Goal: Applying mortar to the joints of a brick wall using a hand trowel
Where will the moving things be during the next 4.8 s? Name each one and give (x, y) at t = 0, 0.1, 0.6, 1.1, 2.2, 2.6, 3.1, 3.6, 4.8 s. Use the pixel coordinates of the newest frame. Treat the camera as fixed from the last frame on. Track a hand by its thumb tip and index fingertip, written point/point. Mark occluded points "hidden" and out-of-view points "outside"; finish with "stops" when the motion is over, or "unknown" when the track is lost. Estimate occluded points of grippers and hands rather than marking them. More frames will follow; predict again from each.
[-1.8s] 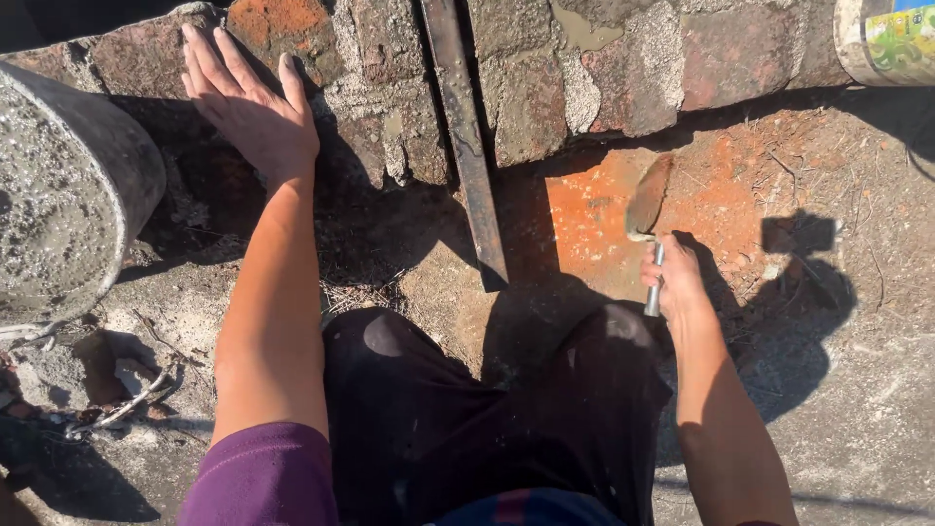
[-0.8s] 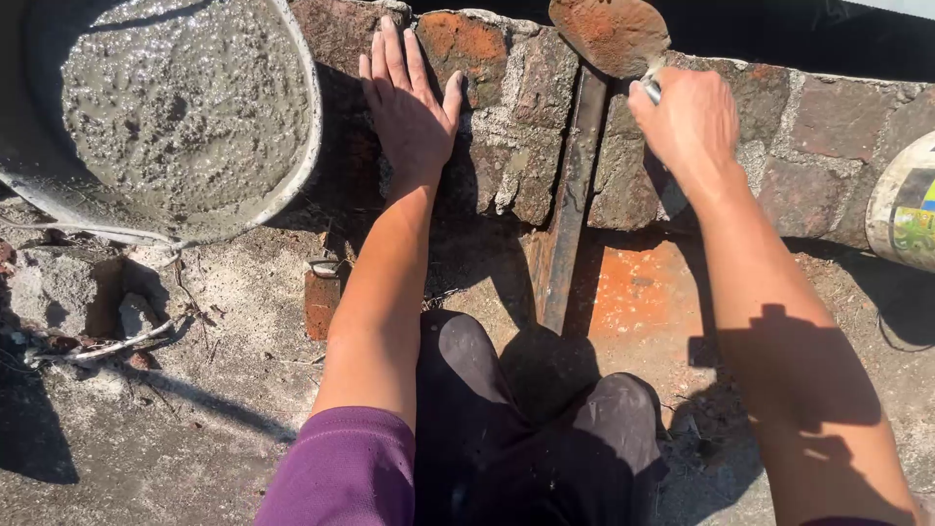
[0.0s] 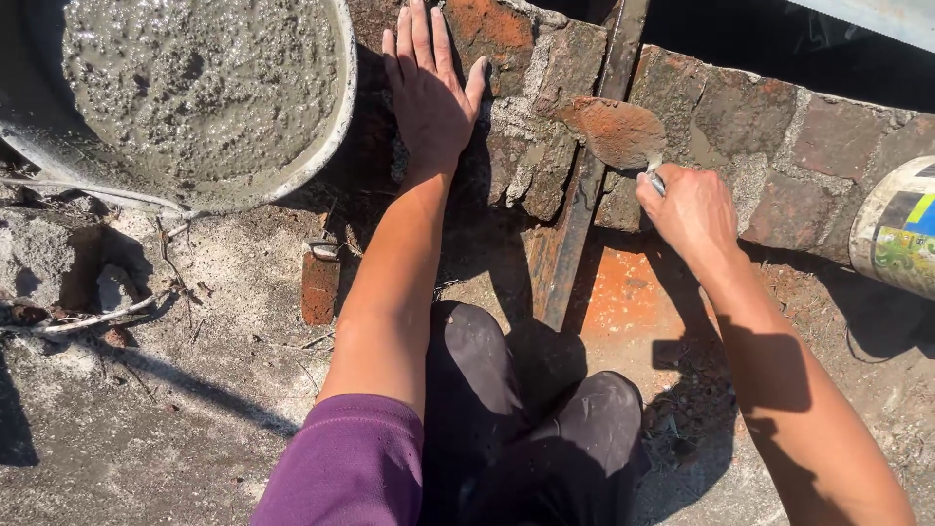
metal hand trowel: (621, 139) (606, 165) (624, 170) (635, 189) (593, 374) (611, 371) (763, 293) (682, 383) (690, 515)
gray mortar bucket: (175, 80) (175, 80) (175, 80) (175, 80) (175, 80) (175, 80) (175, 80) (148, 43) (747, 478)
left hand: (485, 60)/(434, 10) (485, 62)/(434, 16) (484, 59)/(434, 10) (488, 61)/(439, 9) (486, 64)/(439, 13) (471, 96)/(426, 35) (146, 271)/(174, 238) outside outside
right hand: (645, 180)/(668, 212) (629, 206)/(648, 238) (633, 220)/(658, 236) (648, 237)/(670, 263) (604, 418)/(593, 436) (621, 411)/(601, 422) (669, 308)/(659, 312) (633, 398)/(623, 417) (667, 497)/(648, 506)

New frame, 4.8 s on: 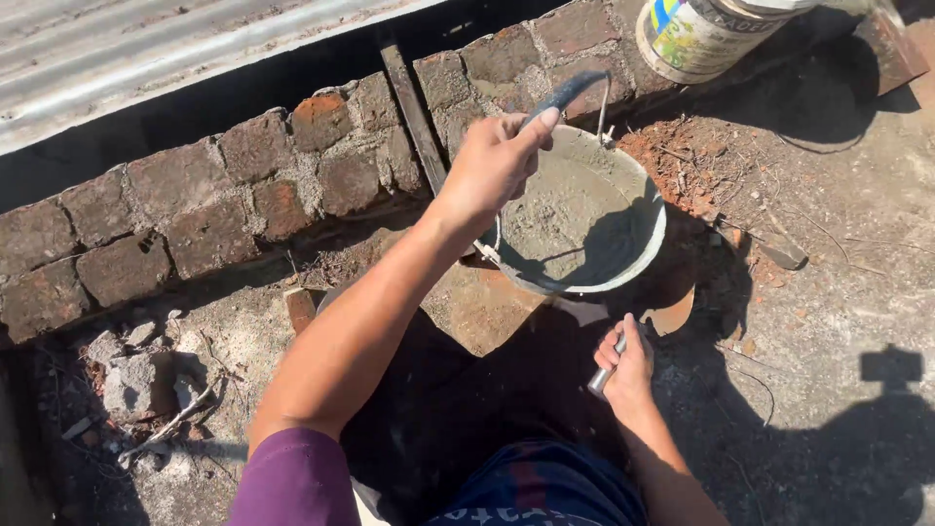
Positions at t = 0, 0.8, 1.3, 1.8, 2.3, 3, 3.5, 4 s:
metal hand trowel: (657, 319) (742, 291) (682, 197) (620, 172) (617, 162) (677, 171) (651, 164) (664, 168)
gray mortar bucket: (573, 209) (649, 162) (615, 158) (614, 197) (618, 188) (626, 194) (630, 193) (630, 187)
left hand: (557, 109)/(543, 149) (715, 110)/(683, 139) (656, 155)/(639, 179) (533, 171)/(532, 194) (534, 161)/(546, 187) (570, 172)/(579, 196) stops
right hand: (629, 317)/(619, 334) (715, 322)/(703, 341) (698, 222)/(716, 233) (638, 197)/(649, 203) (621, 185)/(643, 192) (692, 178)/(722, 191) (662, 175)/(691, 185) (677, 182)/(705, 194)

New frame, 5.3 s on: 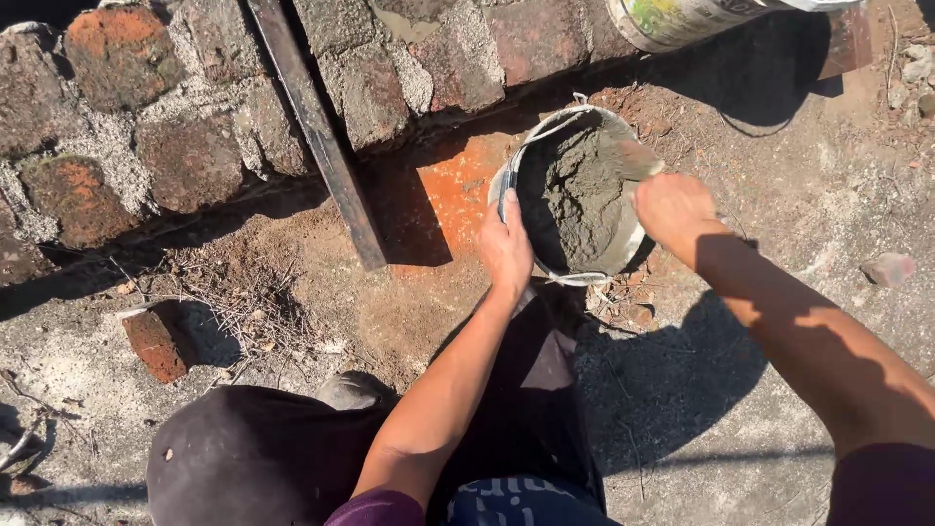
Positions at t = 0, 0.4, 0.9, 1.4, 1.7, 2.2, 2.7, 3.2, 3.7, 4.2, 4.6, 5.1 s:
metal hand trowel: (636, 164) (656, 169) (646, 181) (636, 141) (579, 198) (624, 183) (651, 177) (630, 183) (600, 225) (630, 225) (649, 330) (650, 383)
gray mortar bucket: (574, 193) (574, 200) (573, 195) (573, 191) (572, 197) (563, 203) (573, 203) (573, 196) (566, 195) (562, 206) (566, 210) (604, 211)
left hand: (507, 195)/(520, 219) (505, 194)/(515, 220) (503, 192)/(510, 216) (499, 180)/(506, 209) (499, 178)/(506, 211) (480, 178)/(486, 213) (507, 193)/(513, 224) (502, 190)/(512, 220) (483, 191)/(492, 215) (503, 217)/(482, 217) (652, 217)/(633, 235) (680, 194)/(664, 220)
right hand: (648, 211)/(659, 227) (654, 212)/(677, 223) (673, 199)/(692, 205) (659, 185)/(671, 198) (625, 218)/(634, 221) (665, 216)/(671, 225) (677, 205)/(697, 215) (638, 229)/(652, 240) (637, 272)/(653, 272) (615, 271)/(633, 284) (607, 364)/(619, 397) (615, 415)/(611, 443)

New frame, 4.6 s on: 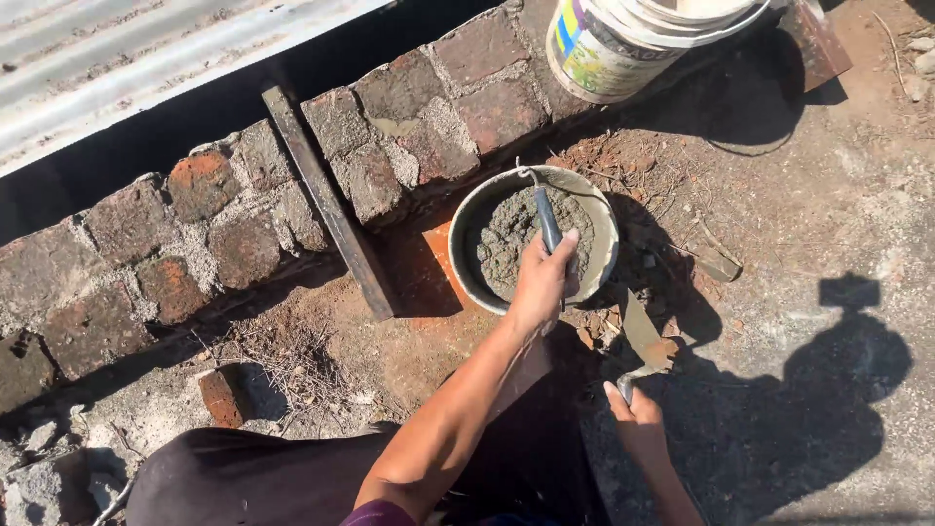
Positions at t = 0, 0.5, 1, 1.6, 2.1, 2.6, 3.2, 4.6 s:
metal hand trowel: (646, 342) (675, 403) (661, 404) (641, 362) (595, 309) (605, 319) (594, 185) (517, 213)
gray mortar bucket: (532, 238) (529, 229) (573, 207) (570, 196) (587, 187) stops
left hand: (568, 225)/(557, 243) (564, 199)/(555, 222) (624, 192)/(589, 209) (518, 130)/(509, 124) (138, 266)/(157, 264) (195, 263)/(202, 268) (286, 236)/(251, 179) (243, 170)/(196, 156)
right hand: (608, 382)/(627, 416) (638, 439)/(641, 472) (633, 443)/(627, 472) (601, 413)/(616, 441) (607, 361)/(585, 367) (615, 369)/(604, 369) (601, 217)/(618, 237) (536, 239)/(525, 259)

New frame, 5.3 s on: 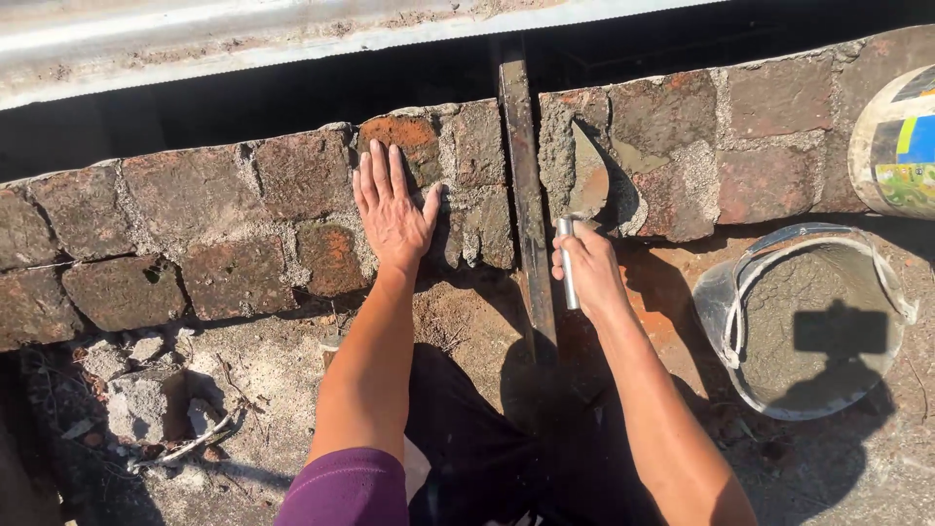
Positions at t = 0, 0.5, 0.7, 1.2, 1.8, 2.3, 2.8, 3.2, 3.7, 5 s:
metal hand trowel: (583, 190) (555, 188) (555, 183) (563, 183) (516, 205) (536, 184) (566, 154) (572, 137) (562, 182) (543, 180)
right hand: (558, 240)/(549, 231) (517, 242)/(514, 242) (515, 238)/(509, 246) (521, 242)/(518, 242) (491, 239)/(482, 245) (504, 210)/(492, 219) (532, 194)/(518, 203) (554, 174)/(539, 187) (531, 215)/(512, 244) (506, 201)/(493, 231)

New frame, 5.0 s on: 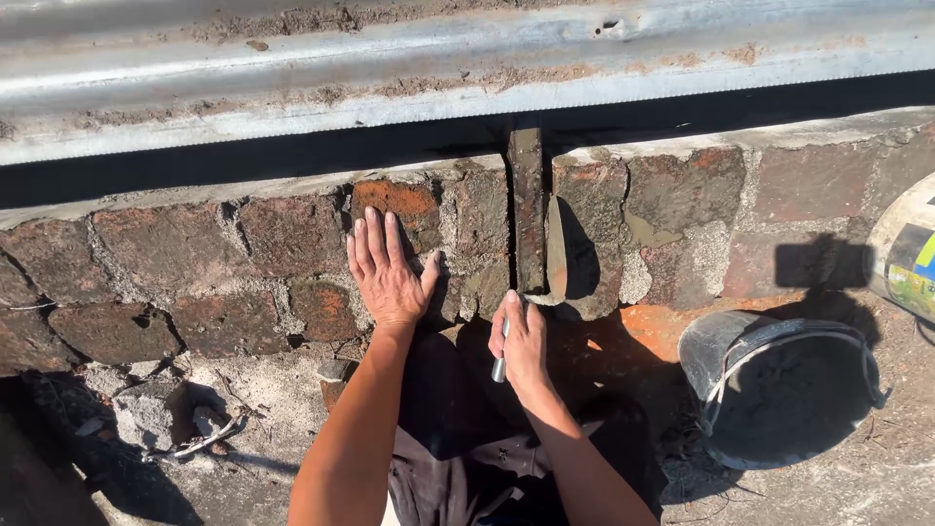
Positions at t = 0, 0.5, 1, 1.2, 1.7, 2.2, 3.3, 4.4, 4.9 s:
metal hand trowel: (554, 263) (549, 249) (684, 352) (802, 418) (789, 419) (765, 433) (565, 251) (519, 211) (548, 230)
left hand: (437, 245)/(388, 206) (435, 251)/(387, 213) (441, 247)/(393, 209) (446, 254)/(397, 215) (452, 266)/(407, 234) (453, 272)/(407, 236) (436, 249)/(386, 212) stops
right hand: (512, 282)/(496, 312) (512, 283)/(496, 316) (639, 386)/(608, 399) (782, 475)/(775, 494) (778, 449)/(793, 474) (773, 472)/(774, 495) (528, 305)/(523, 296) (458, 256)/(457, 253) (492, 284)/(486, 278)

